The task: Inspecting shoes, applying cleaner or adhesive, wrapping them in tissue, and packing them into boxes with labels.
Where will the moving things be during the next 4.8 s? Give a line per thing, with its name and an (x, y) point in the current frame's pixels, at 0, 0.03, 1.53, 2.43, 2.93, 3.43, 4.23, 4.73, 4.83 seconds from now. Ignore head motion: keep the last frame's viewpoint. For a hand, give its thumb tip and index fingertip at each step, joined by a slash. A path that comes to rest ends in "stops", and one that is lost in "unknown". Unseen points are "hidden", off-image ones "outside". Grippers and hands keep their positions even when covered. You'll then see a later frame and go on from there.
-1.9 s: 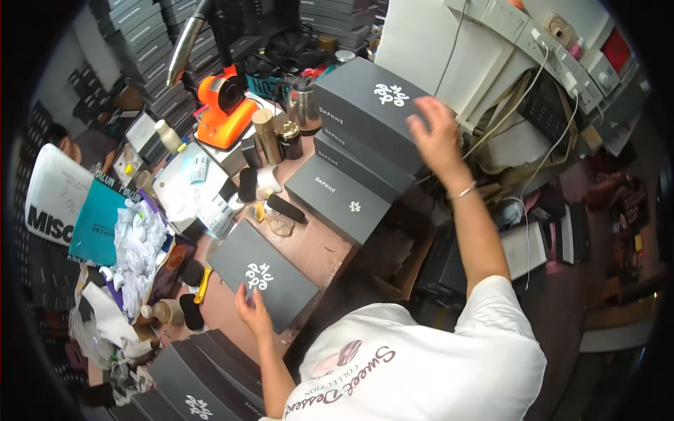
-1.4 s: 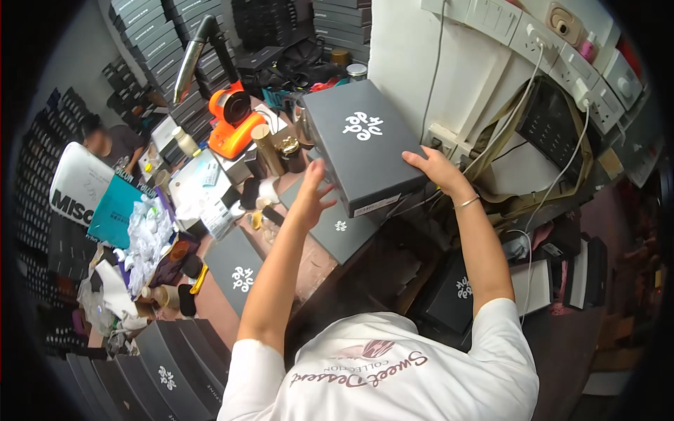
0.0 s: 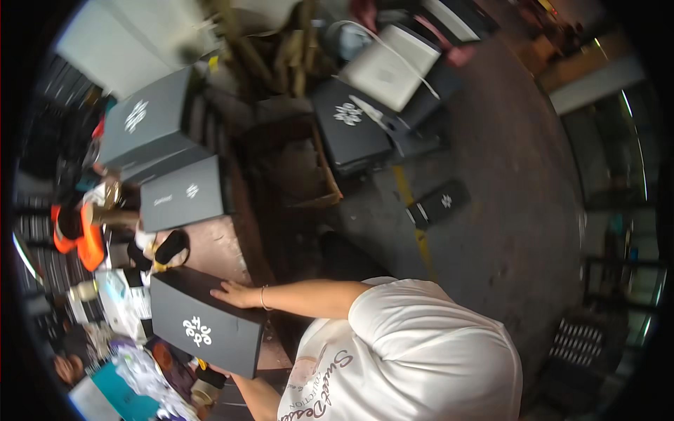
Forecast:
grey shoebox with white logo: (205, 324) (205, 320) (455, 238) (470, 237) hidden hidden hidden hidden hidden
grey shoebox lid: outside outside outside outside outside outside (179, 379) (249, 418) (249, 418)
grey shoebox base: hidden hidden hidden hidden outside (312, 414) (203, 311) stops
crumpled white plastic wrap: hidden hidden hidden hidden hidden hidden (191, 314) (191, 318) (180, 329)
left hand: (200, 328)/(209, 316) (200, 328)/(209, 316) (442, 236)/(435, 230) (437, 261)/(427, 264) outside outside (216, 410)/(209, 403) (242, 376)/(220, 384) (233, 340)/(209, 340)
right hand: (211, 292)/(224, 283) (214, 292)/(222, 283) (462, 254)/(450, 256) (452, 260)/(451, 263) (319, 329)/(317, 327) (282, 420)/(252, 400) (195, 299)/(197, 293) (237, 298)/(233, 299) (237, 307)/(234, 304)

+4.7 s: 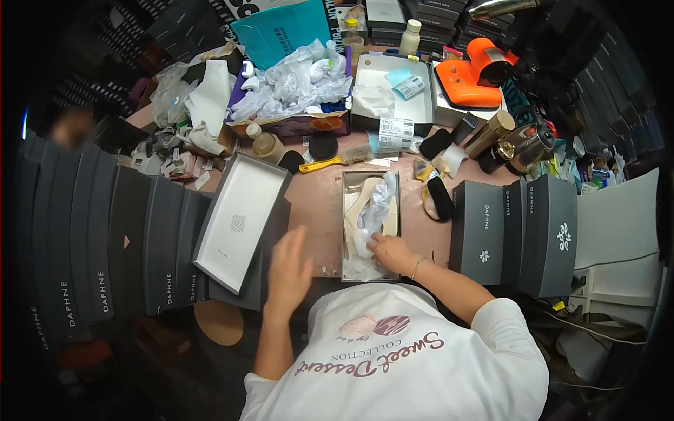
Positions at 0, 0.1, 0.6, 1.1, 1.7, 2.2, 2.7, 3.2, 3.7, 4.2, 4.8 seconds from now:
cream high-heeled shoe: hidden hidden hidden (386, 247) (384, 216) (377, 220) (377, 193) (340, 249) (301, 212) (300, 219) (300, 219)
cream high-heeled shoe: (358, 210) (358, 210) (358, 210) (358, 210) (358, 210) (358, 210) (358, 210) (358, 210) (358, 210) (361, 190) (324, 193)
white translucent shoe bag: hidden hidden (360, 254) (354, 249) (371, 214) (333, 206) (322, 222) (321, 216) stops
crumpled white plastic wrap: (375, 210) (380, 214) (387, 201) (381, 169) (381, 169) (381, 169) (381, 169) (381, 169) (367, 195) (418, 154) (314, 76)
crumpled white tissue: hidden hidden hidden hidden hidden (414, 232) (408, 224) (409, 196) (388, 209) (439, 204) (336, 81)
left hand: (308, 261)/(302, 231) (349, 261)/(353, 232) (377, 233)/(373, 204) (383, 255)/(385, 239) (317, 218)/(324, 213) (272, 193)/(277, 186) (305, 232)/(306, 228) (310, 250)/(337, 230) (317, 221)/(310, 202) (360, 196)/(363, 171) (344, 210)/(344, 198)
right hand: (376, 257)/(374, 250) (371, 260)/(373, 255) (370, 271)/(378, 268) (404, 252)/(389, 223) (408, 254)/(412, 227) (400, 250)/(408, 229) (394, 238)/(405, 216) (397, 208)/(397, 197) (388, 214)/(389, 204) (444, 179)/(440, 177) (332, 82)/(336, 79)

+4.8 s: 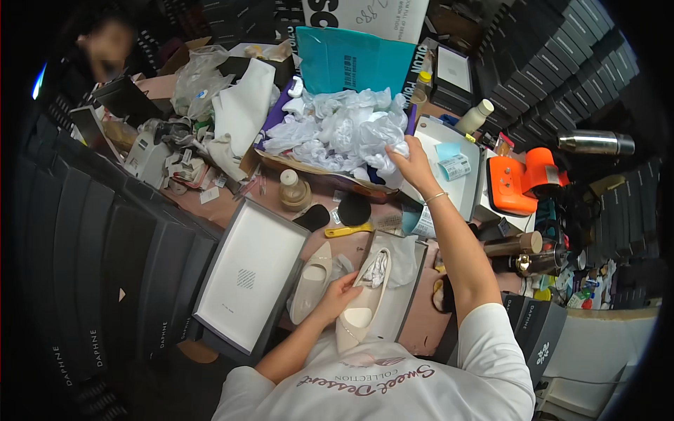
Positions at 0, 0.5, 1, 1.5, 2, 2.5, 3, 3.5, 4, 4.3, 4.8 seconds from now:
cream high-heeled shoe: (363, 300) (351, 295) (351, 338) (329, 356) (368, 315) (372, 330) (362, 323) (364, 315) (335, 306) (350, 311) (360, 314)
crumpled white plastic wrap: (385, 151) (369, 153) hidden hidden hidden hidden hidden hidden hidden hidden hidden
paper stuffing wad: (377, 268) (362, 266) (368, 305) hidden hidden hidden hidden hidden (380, 303) (382, 304) (358, 295)
white shoe insert: (358, 317) (350, 315) (349, 338) (327, 351) (348, 327) (368, 301) (373, 312) (364, 309) (331, 284) (350, 291) hidden
left hand: (361, 289)/(361, 273) (351, 285)/(351, 269) (355, 314)/(363, 307) (349, 320)/(359, 323) (343, 286)/(366, 282) (350, 298)/(377, 300) (339, 296)/(367, 294) (344, 293)/(365, 291) (311, 280)/(346, 285) (329, 285)/(361, 290) (355, 296)/(371, 295)
right hand: (392, 150)/(397, 147) (375, 166)/(381, 161) (372, 306)/(374, 297) (373, 332)/(372, 313) (368, 321)/(381, 309) (364, 312)/(366, 296) (380, 331)/(380, 314) (367, 332)/(372, 325) (378, 302)/(383, 289) (380, 315)/(377, 297) (364, 305)/(365, 292)

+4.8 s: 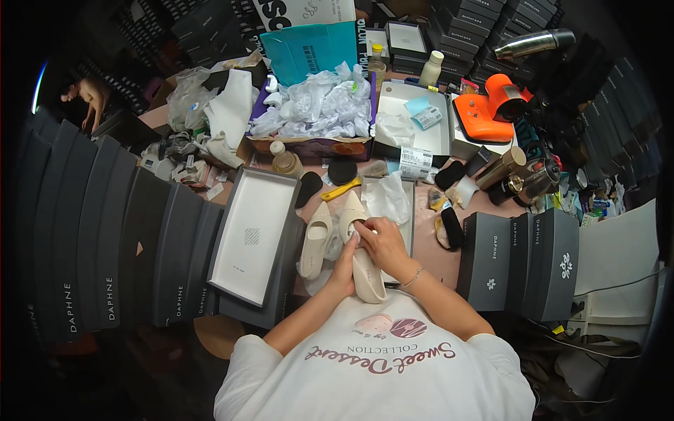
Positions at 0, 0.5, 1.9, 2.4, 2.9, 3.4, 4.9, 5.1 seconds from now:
cream high-heeled shoe: (316, 241) (316, 241) (316, 241) (316, 241) (316, 241) (316, 241) (334, 244) (334, 246)
cream high-heeled shoe: (361, 250) (380, 244) (432, 248) stops
paper stuffing wad: hidden hidden (375, 261) (377, 270) (378, 262) (367, 254) (385, 276) (372, 245)
left hand: (353, 234)/(370, 235) (376, 234)/(394, 241) (370, 261)/(370, 250) (370, 269)/(373, 263) (378, 269)/(382, 262) (364, 253)/(368, 247) (333, 253)/(321, 245) (330, 245)/(322, 233)
right hand: (363, 241)/(360, 226) (379, 223)/(384, 202) (366, 273)/(380, 258) (374, 273)/(381, 273) (380, 261)/(384, 258) (376, 265)/(380, 253) (381, 284)/(377, 268) (373, 255)/(373, 236)

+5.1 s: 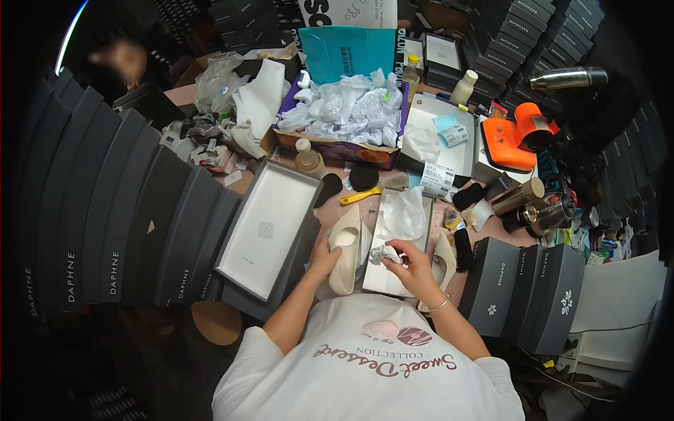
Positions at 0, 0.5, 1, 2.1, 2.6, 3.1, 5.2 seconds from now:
cream high-heeled shoe: (344, 249) (362, 261) (383, 266) (325, 239) (383, 257) (373, 266) (333, 285)
cream high-heeled shoe: (442, 263) (442, 263) (442, 263) (452, 265) (428, 266) (405, 249) (384, 231)
paper stuffing wad: (384, 255) (362, 250) (388, 243) hidden hidden hidden hidden
left hand: (341, 248)/(334, 235) (364, 264)/(356, 242) (374, 281)/(368, 243) (333, 270)/(319, 242) (350, 278)/(373, 266) (350, 256)/(374, 271) (334, 251)/(362, 253)
right hand: (383, 264)/(386, 246) (366, 259)/(366, 244) (384, 247)/(402, 210) (445, 268)/(439, 265) (418, 272)/(396, 282) (413, 244)/(408, 232) (351, 180)/(349, 171)

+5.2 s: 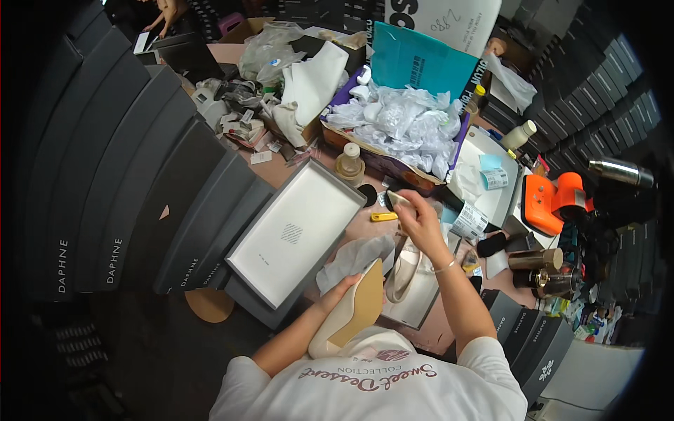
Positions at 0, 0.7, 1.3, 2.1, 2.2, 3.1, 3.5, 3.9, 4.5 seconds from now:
cream high-heeled shoe: (351, 310) (355, 302) (351, 298) (370, 313) (375, 320) (370, 315) (371, 311) (375, 317) (377, 315)
small beige cleaning sponge: (398, 200) (355, 149) (400, 148) (398, 296) (413, 287) (388, 301) (399, 310) (420, 289) (426, 272)
small plastic cleaner bottle: (350, 165) (347, 167) (363, 157) (347, 163) stops
left hand: (358, 274)/(383, 280) (357, 267)/(380, 274) (351, 268)/(376, 272) (384, 274)/(403, 277) (392, 282)/(407, 280) (383, 275)/(401, 273) (378, 271)/(400, 282) (382, 274)/(403, 293) (386, 278)/(405, 282)
right hand: (397, 209)/(397, 198) (357, 165)/(351, 145) (392, 155)/(400, 139) (395, 305)/(398, 301) (400, 305)/(405, 304) (388, 310)/(393, 307) (397, 319)/(407, 320) (399, 323)/(407, 322) (397, 305)/(403, 305)

